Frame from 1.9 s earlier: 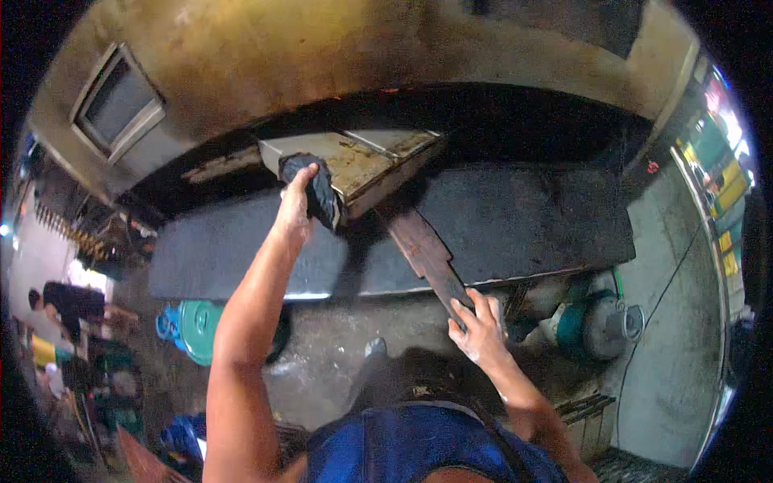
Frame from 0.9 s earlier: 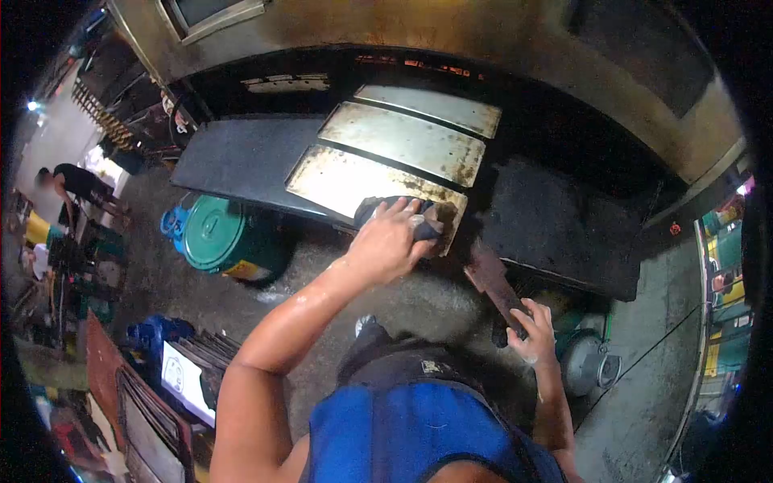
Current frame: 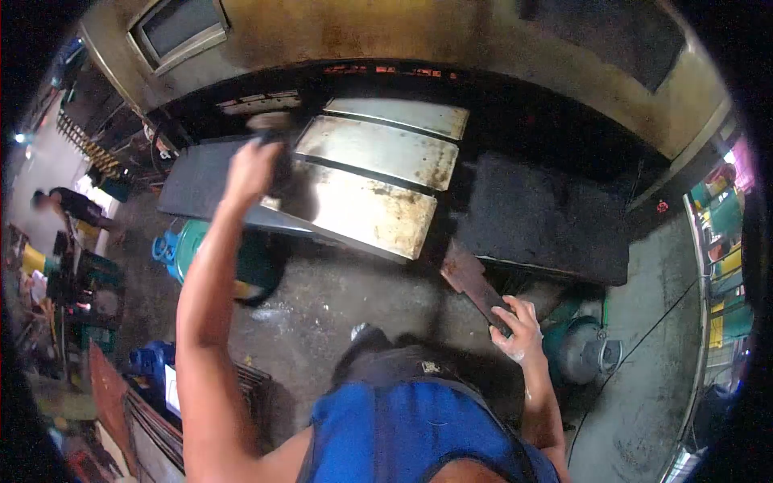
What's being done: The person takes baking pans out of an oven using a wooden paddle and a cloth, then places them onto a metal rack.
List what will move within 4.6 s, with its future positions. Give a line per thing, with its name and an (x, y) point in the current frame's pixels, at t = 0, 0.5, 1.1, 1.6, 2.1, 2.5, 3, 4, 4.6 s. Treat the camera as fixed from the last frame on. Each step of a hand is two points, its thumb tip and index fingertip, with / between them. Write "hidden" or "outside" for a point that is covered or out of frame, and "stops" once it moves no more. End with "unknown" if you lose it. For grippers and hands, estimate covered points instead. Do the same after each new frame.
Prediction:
wooden paddle: (467, 275) (475, 283) (479, 293) (483, 295) (489, 299) (488, 300) (474, 297) (449, 313) (444, 318)
dark cloth pad: (275, 151) (289, 136) (452, 147) (248, 233) (380, 272) (393, 278) (349, 297) (350, 298) (320, 299)
lidded triple loaf pan: (374, 159) (381, 162) (388, 172) (384, 179) (387, 183) (389, 182) (385, 194) (374, 198) (370, 202)
left hand: (274, 143)/(270, 149) (286, 114)/(285, 121) (473, 172)/(472, 154) (218, 206)/(247, 206) (381, 259)/(386, 264) (400, 260)/(406, 256) (345, 278)/(360, 285) (344, 282)/(363, 284) (310, 289)/(327, 283)
right hand: (494, 329)/(496, 309) (503, 341)/(502, 321) (506, 347)/(507, 330) (503, 348)/(517, 313) (510, 346)/(522, 309) (510, 350)/(523, 313) (501, 355)/(513, 326) (465, 374)/(481, 347) (454, 382)/(470, 353)

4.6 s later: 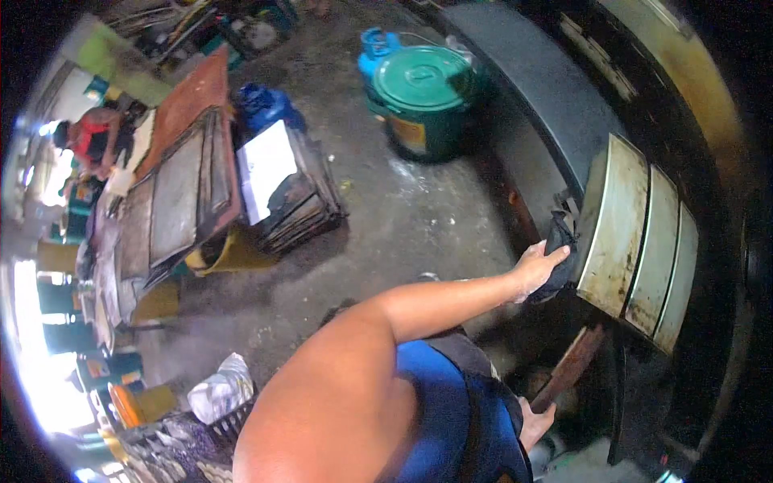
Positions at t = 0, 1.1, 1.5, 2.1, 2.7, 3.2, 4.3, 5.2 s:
wooden paddle: (576, 360) (589, 390) (578, 373) (584, 366) (602, 375) (602, 375) (575, 359) (580, 376)
dark cloth pad: (556, 256) (286, 190) (285, 191) (465, 231) (524, 270) (502, 254) (585, 260) (604, 221)
lidded triple loaf pan: (640, 244) (662, 278) (639, 262) (650, 256) (665, 272) (665, 272) (658, 266) (644, 303)
left hand: (568, 245)/(568, 251) (291, 198)/(283, 200) (288, 188)/(283, 192) (445, 207)/(461, 209) (506, 236)/(542, 233) (505, 224)/(533, 232) (607, 252)/(599, 260) (619, 218)/(610, 232)
right hand: (521, 401)/(550, 395) (549, 426)/(563, 421) (529, 408)/(551, 410) (535, 401)/(575, 400) (531, 338)/(569, 306) (492, 303)/(503, 270) (536, 389)/(559, 388) (567, 376)/(571, 394)

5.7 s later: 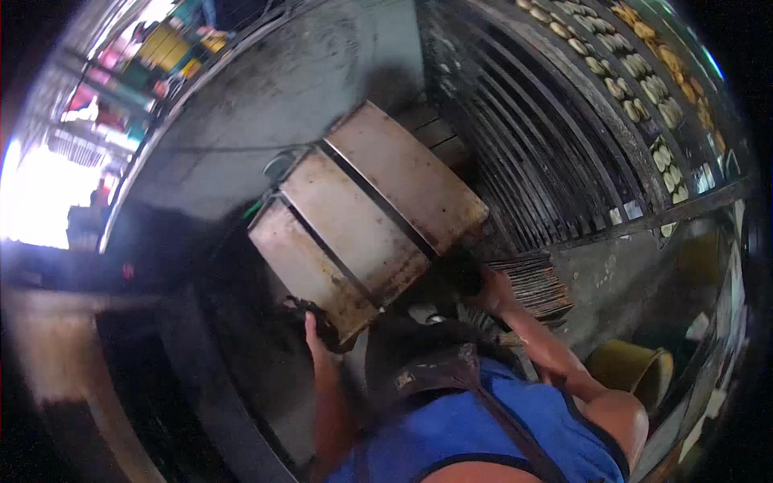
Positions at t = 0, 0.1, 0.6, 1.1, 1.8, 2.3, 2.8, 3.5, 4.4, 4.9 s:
wooden paddle: (459, 272) (448, 283) (413, 328) (435, 378) (439, 325) (438, 301) (427, 353) hidden hidden hidden
dark cloth pad: (316, 321) (307, 315) (290, 269) (304, 258) (353, 252) (324, 330) (300, 411) hidden hidden hidden
lidded triple loaf pan: (360, 226) (359, 231) (374, 243) (402, 226) (399, 219) (386, 211) (386, 211) hidden hidden hidden
left hand: (307, 313)/(323, 298) (297, 303)/(312, 291) (289, 258)/(299, 259) (306, 265)/(312, 263) (341, 241)/(353, 241) (327, 318)/(326, 320) (276, 409)/(299, 397) unknown
right hand: (463, 295)/(471, 263) (452, 310)/(461, 281) (408, 346)/(429, 334) (419, 430)/(435, 418) (430, 376)/(442, 360) (428, 342)/(433, 332) (460, 381)/(469, 366) outside unknown

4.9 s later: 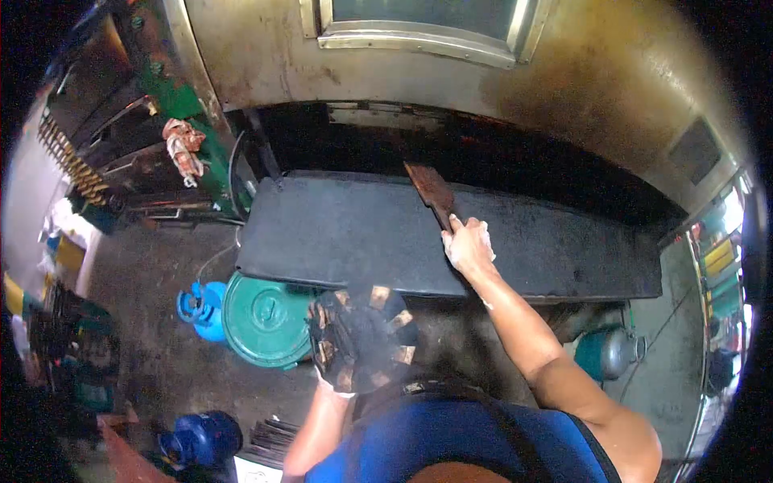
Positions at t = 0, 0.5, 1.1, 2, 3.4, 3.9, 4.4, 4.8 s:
wooden paddle: (430, 188) (442, 182) (434, 176) (434, 155) (512, 245) (542, 270) stops
dark cloth pad: (360, 338) (338, 328) (315, 330) (343, 347) (423, 165) (435, 188) (528, 217) (493, 170)
lidded triple loaf pan: (384, 117) (384, 117) (396, 120) (420, 117) (497, 154) (528, 175) (513, 173) (516, 184)
left hand: (321, 313)/(351, 295) (301, 304)/(331, 288) (278, 311)/(306, 293) (301, 338)/(328, 312) (427, 178)/(412, 162) (439, 201)/(425, 191) (522, 227)/(513, 217) (488, 181)/(480, 177)
right hand: (448, 239)/(456, 221) (447, 203)/(453, 191) (437, 188)/(443, 178) (438, 170)/(439, 164) (544, 305)/(546, 287) (581, 313)/(580, 297) stops

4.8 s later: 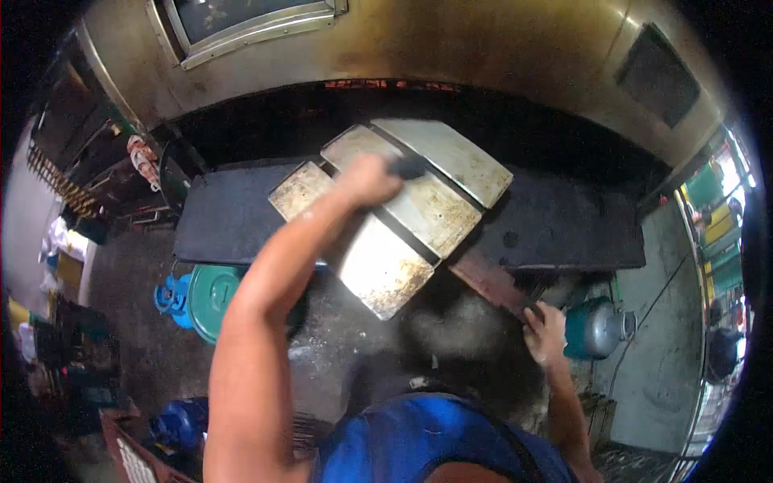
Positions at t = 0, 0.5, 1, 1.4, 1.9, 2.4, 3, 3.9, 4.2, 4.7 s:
wooden paddle: (486, 280) (486, 281) (489, 277) (488, 279) (486, 278) (484, 302) (470, 339) (404, 332) (461, 312) (480, 272)
dark cloth pad: (403, 168) (312, 155) (350, 213) (287, 315) (367, 306) (376, 319) (327, 302) (385, 176) (528, 190) (587, 227)
lidded triple loaf pan: (399, 199) (403, 196) (400, 200) (391, 197) (400, 199) (405, 207) (415, 230) (467, 242) (540, 272) (570, 284)
left hand: (393, 184)/(389, 177) (317, 181)/(315, 175) (347, 228)/(345, 203) (259, 295)/(279, 287) (355, 290)/(371, 290) (368, 304)/(379, 305) (324, 296)/(337, 304) (392, 169)/(397, 187) (538, 188)/(528, 200) (585, 226)/(580, 225)
right hand: (528, 331)/(528, 314) (526, 327)/(528, 311) (527, 323)/(527, 306) (519, 320)/(526, 290) (515, 318)/(526, 286) (513, 353)/(522, 323) (469, 385)/(492, 365) (363, 343)/(389, 364) (434, 306)/(437, 333) (445, 258)/(442, 281)

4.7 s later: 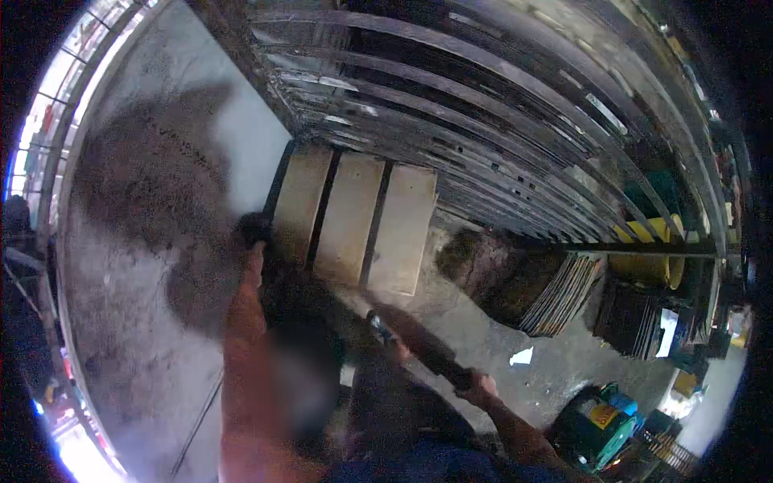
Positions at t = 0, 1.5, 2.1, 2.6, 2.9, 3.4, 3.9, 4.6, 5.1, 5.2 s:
wooden paddle: (420, 343) (457, 235) outside outside outside hidden hidden outside outside outside
dark cloth pad: (252, 232) (441, 450) outside outside outside outside outside outside outside outside
left hand: (258, 240)/(255, 241) (439, 449)/(446, 446) outside outside outside outside outside outside outside outside
right hand: (453, 395)/(466, 375) (526, 231)/(520, 188) outside unknown

